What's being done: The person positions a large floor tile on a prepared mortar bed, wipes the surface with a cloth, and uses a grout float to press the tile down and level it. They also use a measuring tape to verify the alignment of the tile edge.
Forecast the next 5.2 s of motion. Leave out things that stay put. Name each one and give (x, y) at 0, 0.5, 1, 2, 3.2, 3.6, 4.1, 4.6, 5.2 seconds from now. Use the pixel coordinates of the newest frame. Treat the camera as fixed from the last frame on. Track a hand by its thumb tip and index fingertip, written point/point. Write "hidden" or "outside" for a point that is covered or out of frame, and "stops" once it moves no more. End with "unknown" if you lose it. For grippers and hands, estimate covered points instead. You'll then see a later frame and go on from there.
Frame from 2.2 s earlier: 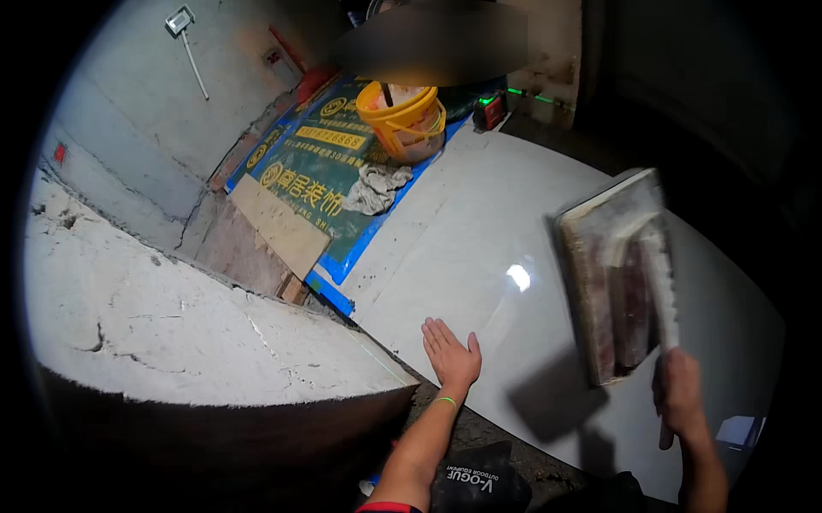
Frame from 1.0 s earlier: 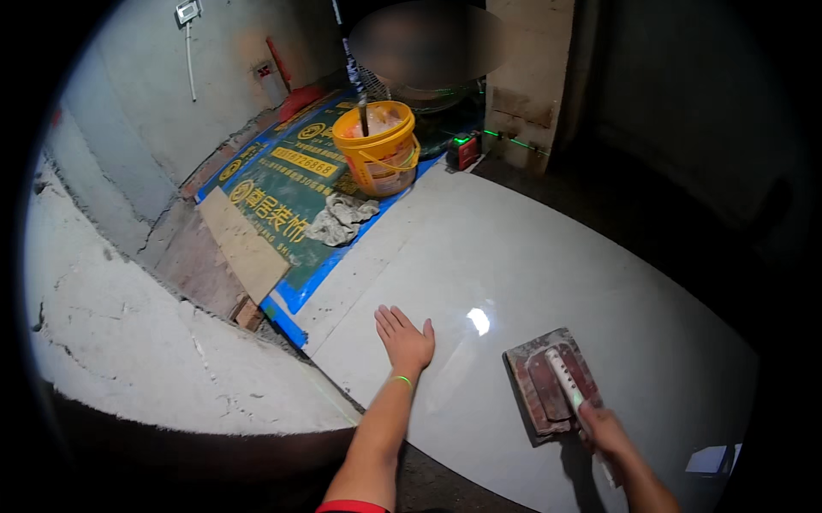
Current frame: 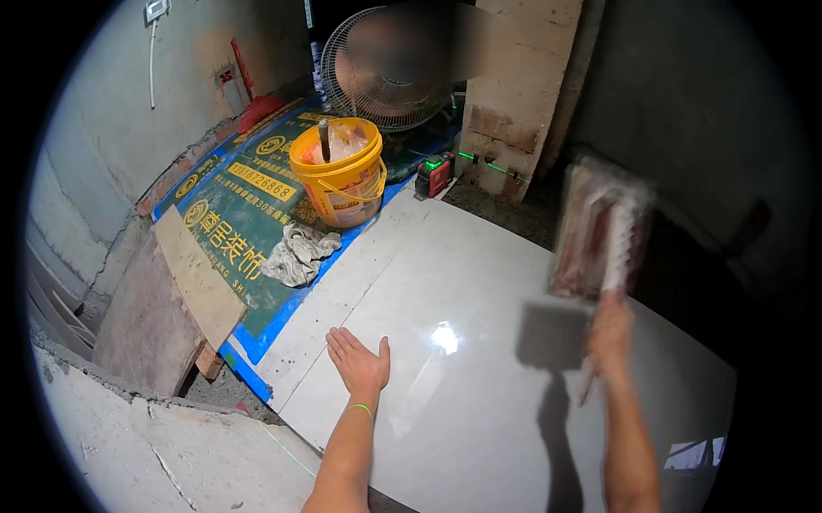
red grout float with white handle: (601, 233) (576, 197) (535, 207) (621, 349) (676, 452) (737, 458) (735, 476) (762, 428) (774, 401)
right hand: (612, 289)/(594, 311) (589, 255)/(580, 281) (563, 259)/(556, 284) (631, 364)/(620, 385) (669, 469)/(648, 484) (719, 510)/outside outside (753, 467)/(733, 481) (758, 449)/(741, 459)

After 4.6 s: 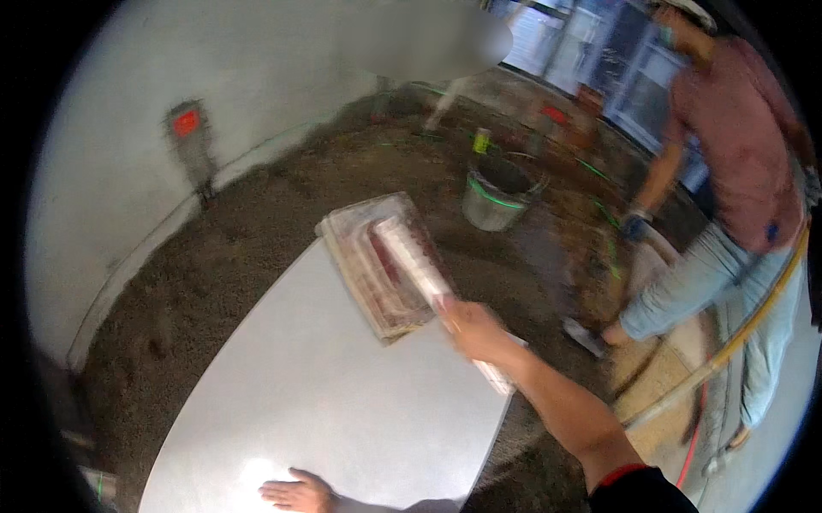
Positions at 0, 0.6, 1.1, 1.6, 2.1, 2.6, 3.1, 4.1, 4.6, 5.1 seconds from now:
red grout float with white handle: (388, 265) (355, 233) (297, 299) (220, 330) (229, 349) (308, 316) (417, 282) (486, 384) (429, 440) (327, 508)
left hand: (294, 468)/(269, 486) (300, 478)/(271, 495) (305, 479)/(274, 494) (307, 475)/(276, 489) (307, 477)/(277, 487) (299, 483)/(270, 491) (293, 477)/(266, 486) (313, 477)/(280, 469) outside outside
right hand: (444, 303)/(446, 332) (412, 295)/(414, 317) (368, 354)/(374, 366) (299, 392)/(319, 403) (313, 407)/(333, 419) (393, 387)/(399, 393) (473, 369)/(477, 380) (538, 461)/(530, 464) (517, 490)/(517, 494) outside

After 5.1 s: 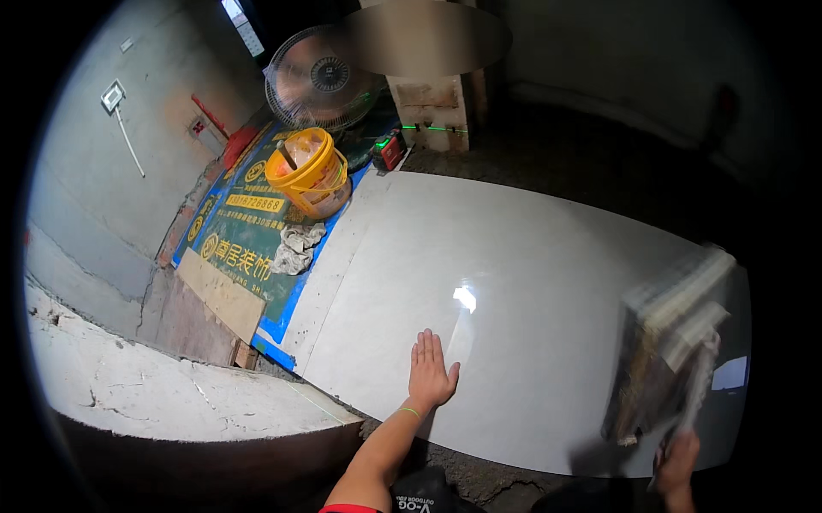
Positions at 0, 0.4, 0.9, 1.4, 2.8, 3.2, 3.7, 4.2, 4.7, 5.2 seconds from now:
red grout float with white handle: (668, 344) (569, 331) (563, 336) (537, 352) (551, 243) (531, 231) (532, 111) (467, 133) (437, 166) (475, 202)
left hand: (459, 367)/(436, 338) (459, 362)/(435, 335) (453, 356)/(426, 334) (451, 358)/(423, 336) (384, 290)/(349, 290) stops
right hand: (677, 439)/(662, 455) (620, 391)/(620, 402) (630, 362)/(623, 388) (567, 380)/(576, 398) (569, 249)/(575, 267) (545, 244)/(553, 270) (589, 151)/(588, 182) (513, 148)/(523, 178) (491, 183)/(501, 210) (547, 231)/(554, 262)

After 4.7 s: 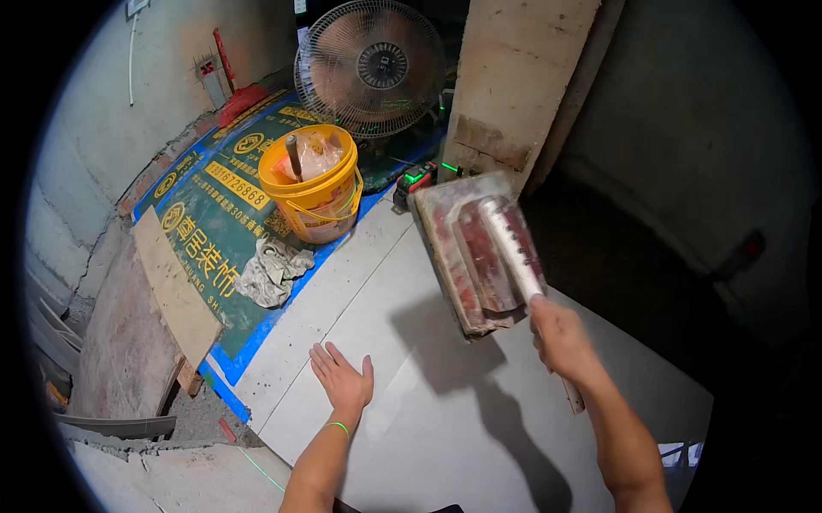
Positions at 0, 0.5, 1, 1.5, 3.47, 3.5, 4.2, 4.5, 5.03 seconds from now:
red grout float with white handle: (478, 254) (507, 317) (684, 376) (602, 392) (525, 452) (525, 459) (525, 467) stops
left hand: (367, 361)/(326, 345) (360, 359)/(323, 343) (352, 355)/(320, 339) (382, 406)/(344, 395) outside outside outside outside outside
right hand: (542, 309)/(538, 338) (580, 382)/(571, 406) (703, 423)/(683, 445) (610, 417)/(603, 432) (539, 480)/(535, 500) (540, 487)/(535, 508) outside outside outside

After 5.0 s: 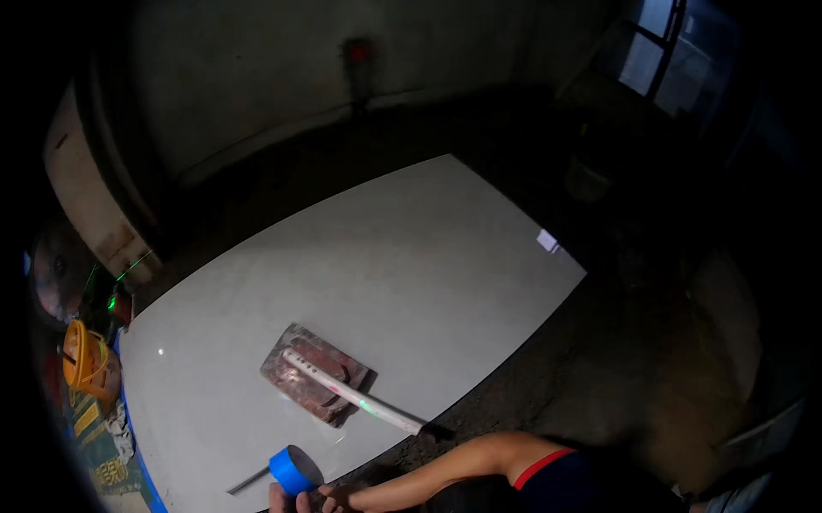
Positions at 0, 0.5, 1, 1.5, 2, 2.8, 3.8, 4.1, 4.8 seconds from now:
blue cylindrical gauge with metal ruler: (295, 471) (406, 422) (561, 272) (563, 269) (555, 262) (302, 278) (313, 263) (211, 291) (157, 313)
left hand: (304, 493)/(299, 485) (388, 458)/(400, 439) (331, 382)/(311, 359) (328, 379)/(310, 360) (336, 383)/(316, 359) (206, 430)/(187, 439) (186, 432)/(169, 444) (183, 428)/(169, 442) unknown
right hand: (310, 471)/(313, 497) (407, 450)/(393, 409) (552, 277)/(573, 263) (556, 283)/(583, 266) (544, 268)/(562, 253) (302, 291)/(318, 259) (314, 273)/(332, 251) (212, 303)/(229, 276) (161, 326)/(168, 300)

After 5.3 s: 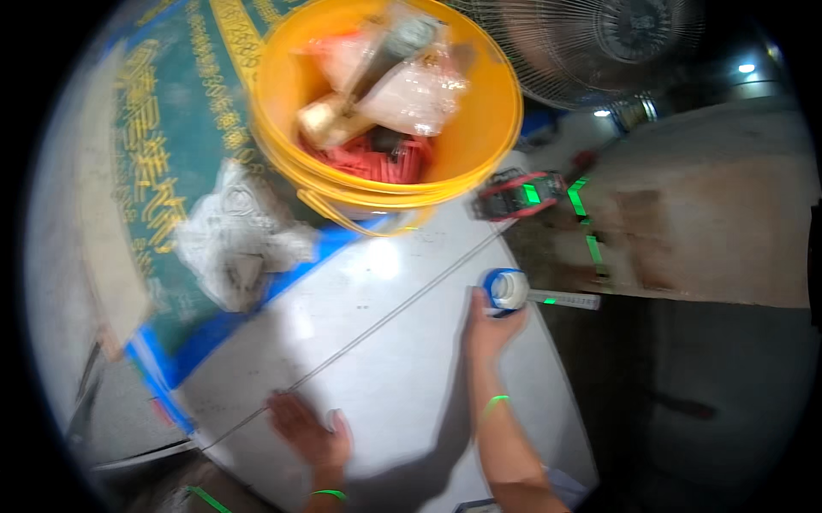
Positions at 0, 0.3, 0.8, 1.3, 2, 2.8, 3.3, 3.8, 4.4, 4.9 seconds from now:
red grout float with white handle: (475, 508) (475, 508) (475, 508) (475, 508) (487, 510) outside outside outside (474, 499) (495, 451)
blue cylindrical gauge with metal ruler: (505, 290) (477, 291) (293, 303) stops
left hand: (334, 412)/(286, 393) (341, 413)/(291, 394) (339, 412)/(290, 394) (333, 406)/(288, 388) (332, 461)/(295, 448) (321, 478)/(287, 466) unknown
right hand: (474, 294)/(524, 298) (462, 299)/(509, 299) (442, 399)/(467, 377) outside outside outside outside outside (480, 511)/outside (494, 474)/(487, 473)

